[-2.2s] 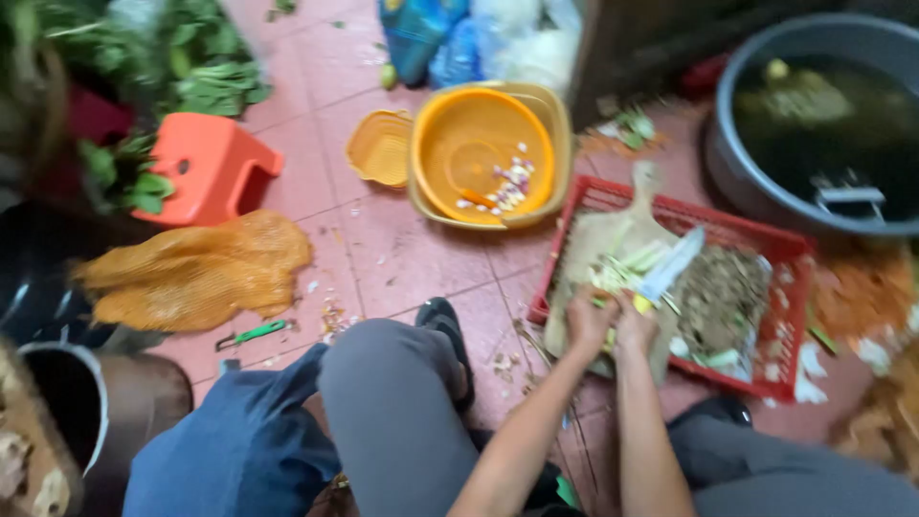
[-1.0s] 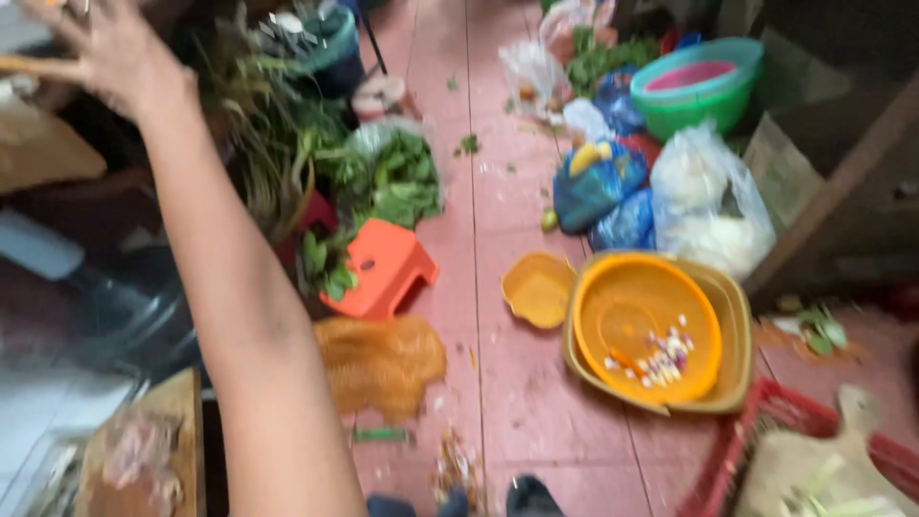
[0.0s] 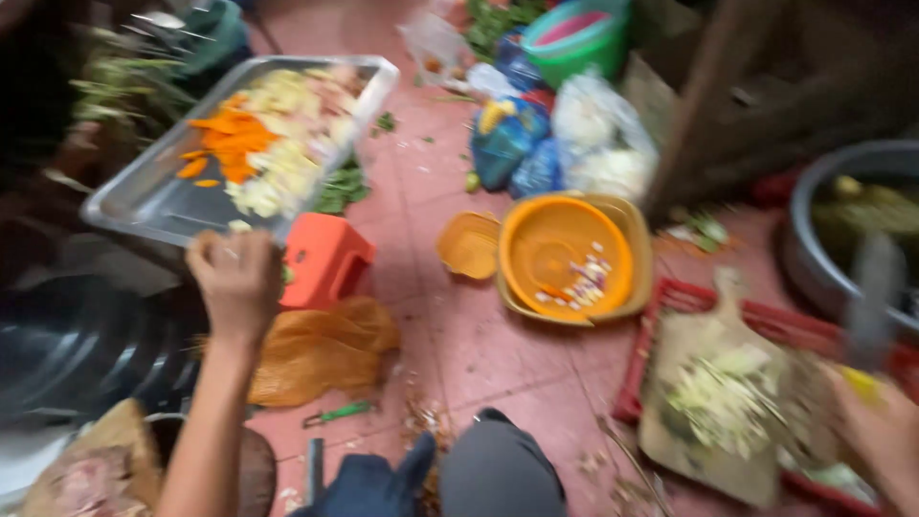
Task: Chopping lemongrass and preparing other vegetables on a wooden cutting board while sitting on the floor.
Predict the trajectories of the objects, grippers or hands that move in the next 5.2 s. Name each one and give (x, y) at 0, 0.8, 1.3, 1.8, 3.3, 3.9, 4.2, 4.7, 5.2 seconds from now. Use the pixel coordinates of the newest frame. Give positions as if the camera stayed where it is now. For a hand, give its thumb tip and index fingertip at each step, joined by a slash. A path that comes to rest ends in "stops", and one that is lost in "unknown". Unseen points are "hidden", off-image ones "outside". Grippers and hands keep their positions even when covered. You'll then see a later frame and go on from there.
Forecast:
steel tray of sliced vegetables: (244, 146) outside (741, 325) (559, 269) (518, 251) stops
wooden cutting board: (715, 399) (715, 399) (715, 399) (715, 399) (722, 382) (588, 268) (523, 245) (488, 226) (502, 234)
yellow-handled knife: hidden hidden hidden (708, 249) (794, 410) (639, 306) (580, 278) (556, 257) (574, 262)
pile of chopped lemongrass: (718, 399) (718, 399) (718, 399) (718, 399) (707, 395) (575, 282) (520, 257) (505, 243) (474, 245)
left hand: (268, 246)/(262, 247) (686, 352)/(703, 347) (520, 348)/(546, 334) (491, 317)/(503, 310) (635, 378)/(633, 359) (530, 243)/(523, 237) (513, 284)/(497, 224) (524, 263)/(504, 230) (469, 250)/(463, 236)

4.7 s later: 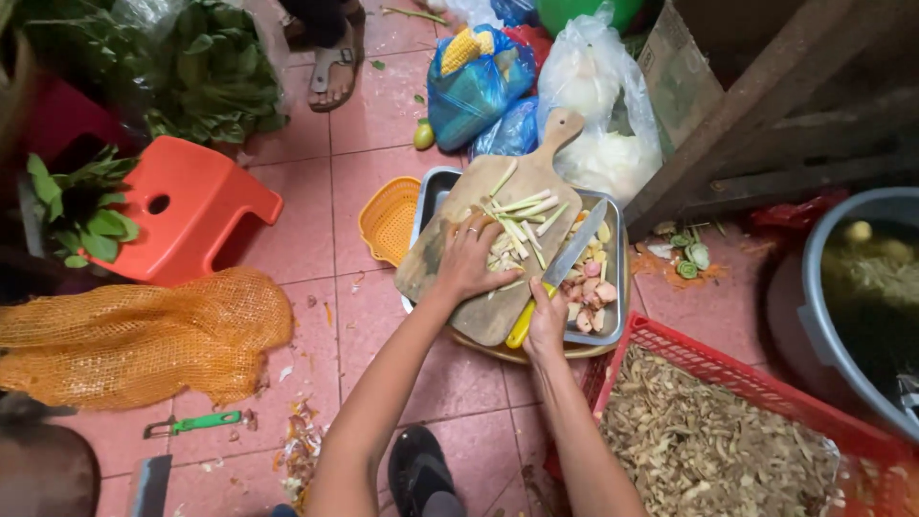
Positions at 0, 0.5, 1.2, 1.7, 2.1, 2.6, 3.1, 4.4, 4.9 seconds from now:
steel tray of sliced vegetables: (517, 256) (517, 256) (517, 256) (517, 256) (517, 256) (517, 256) (517, 256) (517, 256) (551, 282)
wooden cutting board: (488, 244) (506, 258) (515, 267) (511, 266) (510, 267) (508, 264) (510, 263) (677, 480) (740, 504)
yellow-handled knife: (559, 270) (579, 281) (582, 291) (581, 290) (580, 292) (579, 292) (581, 291) (746, 497) (785, 501)
pile of chopped lemongrass: (500, 247) (457, 234) (434, 234) stops
left hand: (519, 276)/(500, 227) (450, 242)/(445, 222) (477, 244)/(478, 229) (502, 262)/(503, 245) (519, 272)/(511, 248) (543, 292)/(532, 274) (497, 286)/(498, 276) (672, 405)/(656, 386) (445, 281)/(424, 269)
right hand: (535, 280)/(531, 276) (557, 292)/(554, 289) (561, 303)/(554, 296) (560, 301)/(551, 292) (558, 301)/(554, 290) (556, 301)/(552, 293) (557, 301)/(552, 294) (726, 515)/(714, 509) unknown

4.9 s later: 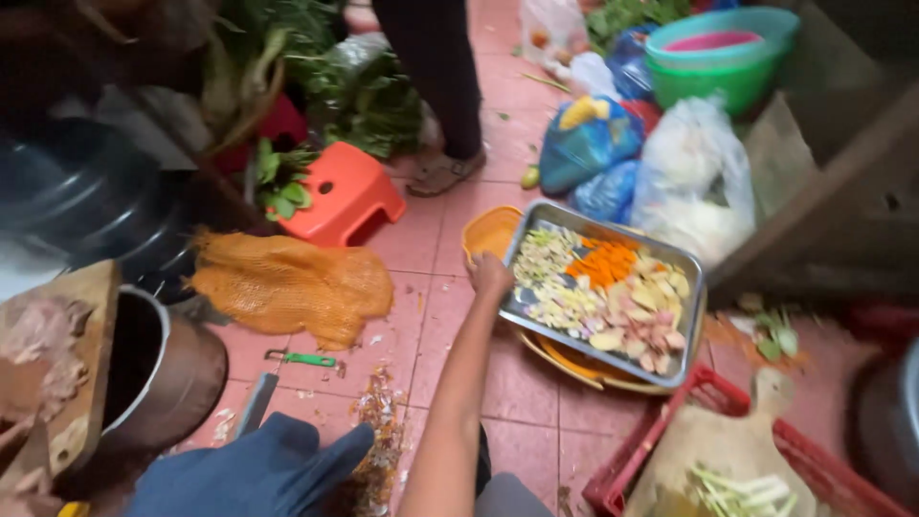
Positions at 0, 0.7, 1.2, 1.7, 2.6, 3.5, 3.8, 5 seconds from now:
steel tray of sliced vegetables: (603, 294) (577, 317) (598, 279) (637, 275) stops
yellow-handled knife: outside outside outside outside outside (704, 507) (680, 496) (674, 499)
pale lemongrass stalk piece: hidden hidden hidden hidden (628, 423) (672, 446) (681, 459) (686, 456)
left hand: (509, 274)/(493, 260) (494, 329)/(494, 336) (510, 270)/(492, 260) (692, 398)/(692, 400) (623, 428)/(622, 417) (669, 462)/(674, 450) (674, 467)/(676, 463) (678, 464)/(680, 458)

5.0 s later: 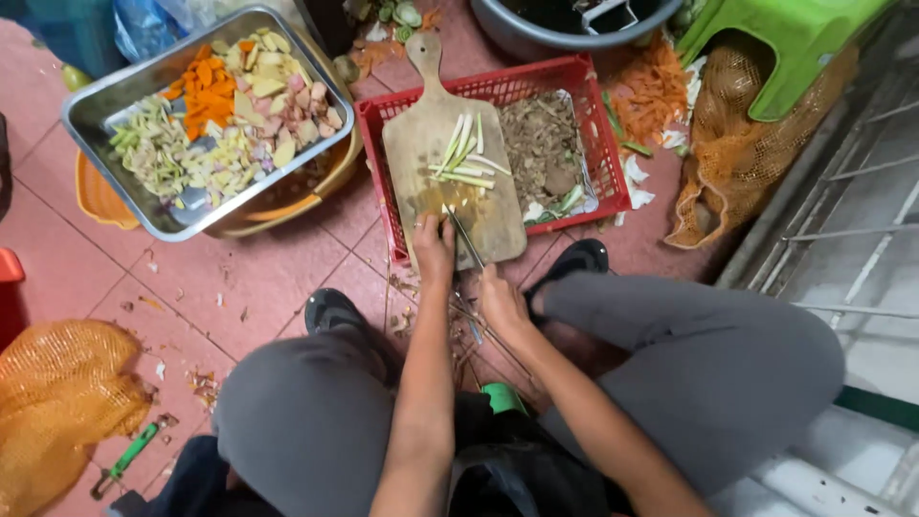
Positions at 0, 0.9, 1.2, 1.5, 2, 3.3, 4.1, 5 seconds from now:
yellow-handled knife: (470, 244) (457, 229) (471, 250) (463, 251) (471, 256) stops
left hand: (447, 223)/(443, 218) (444, 231)/(442, 225) (444, 233)/(441, 229) (444, 231)/(442, 226) (448, 237)/(445, 232) stops
right hand: (487, 276)/(490, 274) (473, 257)/(476, 256) (490, 286)/(495, 282) (483, 277)/(486, 273) (491, 290)/(497, 288) stops

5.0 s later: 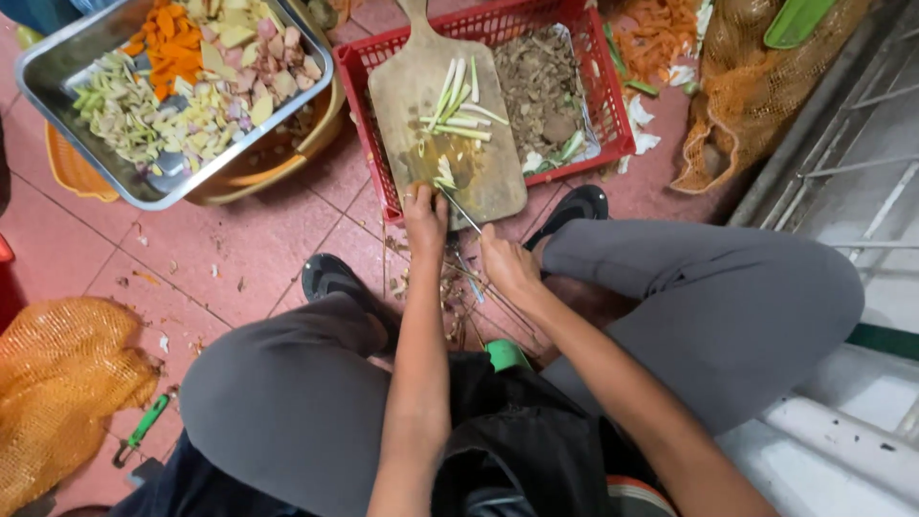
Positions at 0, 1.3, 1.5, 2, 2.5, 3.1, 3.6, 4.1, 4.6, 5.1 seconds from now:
yellow-handled knife: (464, 214) (450, 191) (461, 191) (458, 209) (448, 193) (451, 203) (465, 206) stops
pale green lemongrass stalk piece: hidden (397, 127) (428, 173) (428, 177) (426, 174) (429, 172) stops
left hand: (439, 198)/(434, 194) (403, 158)/(397, 143) (435, 199)/(431, 190) stops
right hand: (491, 244)/(496, 243) (473, 214)/(483, 217) (474, 218)/(484, 220) (478, 234)/(484, 234) (467, 222)/(474, 221) (472, 229)/(475, 225) (485, 236)/(492, 236) (486, 243)/(488, 238) (478, 228)/(480, 224) (478, 234)/(485, 231)

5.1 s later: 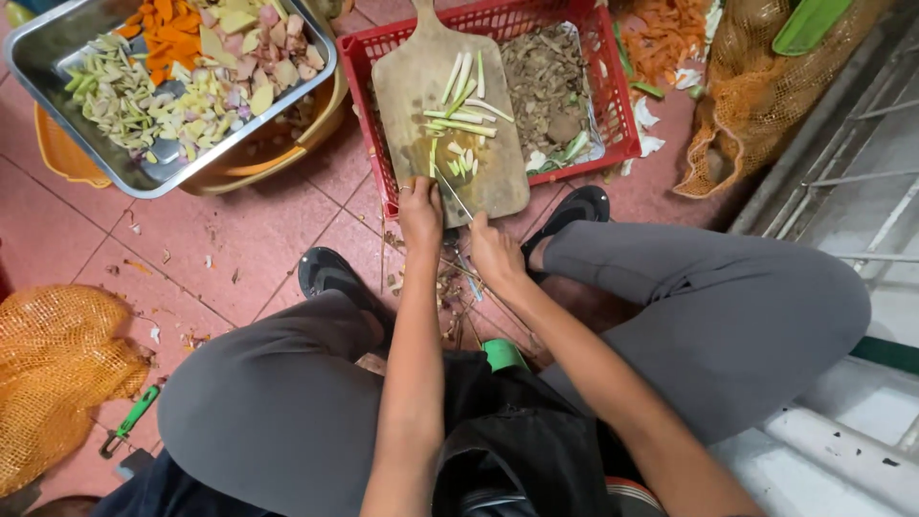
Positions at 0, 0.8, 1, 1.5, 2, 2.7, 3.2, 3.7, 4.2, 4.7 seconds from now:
yellow-handled knife: (458, 200) (458, 206) (452, 194) (461, 208) (463, 207) (470, 217) (475, 134) (497, 134) (536, 150) (464, 219)
left hand: (433, 186)/(431, 183) (433, 188)/(431, 183) (432, 187)/(432, 181) (432, 184)/(430, 182) (433, 185)/(431, 180) (437, 153)/(424, 147) (451, 169)/(451, 159) (444, 150)/(445, 143) (463, 119)/(466, 110) (403, 144)/(387, 127)
right hand: (476, 227)/(483, 225) (474, 232)/(485, 231) (468, 221)/(475, 221) (483, 237)/(493, 235) (481, 235)/(491, 235) (487, 246)/(496, 250) (454, 152)/(461, 157) (479, 152)/(489, 144) (526, 175)/(543, 151) (490, 256)/(494, 244)

